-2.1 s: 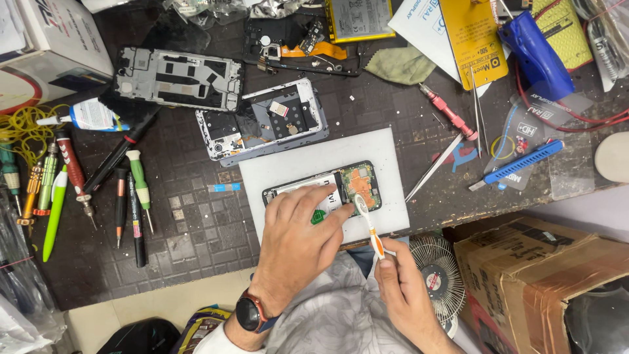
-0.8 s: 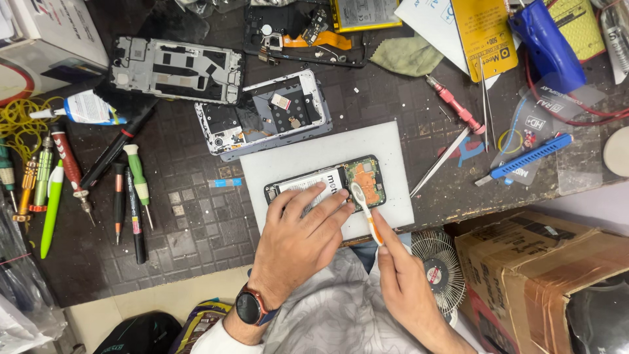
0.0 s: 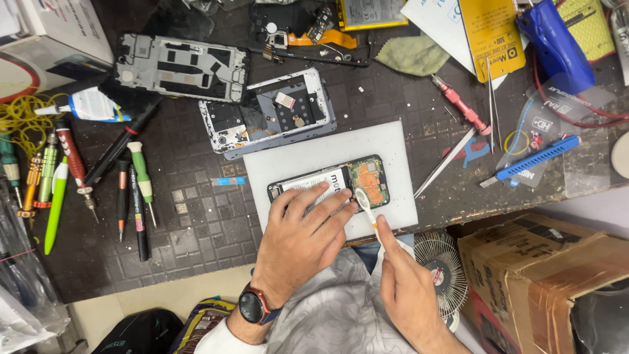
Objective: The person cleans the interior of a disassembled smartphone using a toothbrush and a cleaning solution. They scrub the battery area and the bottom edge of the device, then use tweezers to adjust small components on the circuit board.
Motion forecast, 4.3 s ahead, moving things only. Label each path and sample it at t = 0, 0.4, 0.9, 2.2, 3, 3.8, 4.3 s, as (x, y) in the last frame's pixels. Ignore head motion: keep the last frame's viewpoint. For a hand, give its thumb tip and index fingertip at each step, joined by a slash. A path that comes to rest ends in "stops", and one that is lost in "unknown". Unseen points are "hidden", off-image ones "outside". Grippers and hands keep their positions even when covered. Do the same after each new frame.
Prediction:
white and orange toothbrush: (376, 228) (377, 228) (376, 226) (395, 229) (380, 230) (379, 226) (378, 223)
right hand: (387, 257)/(384, 213) (389, 257)/(385, 212) (388, 260)/(384, 216) (394, 262)/(397, 227) (383, 259)/(386, 221) stops

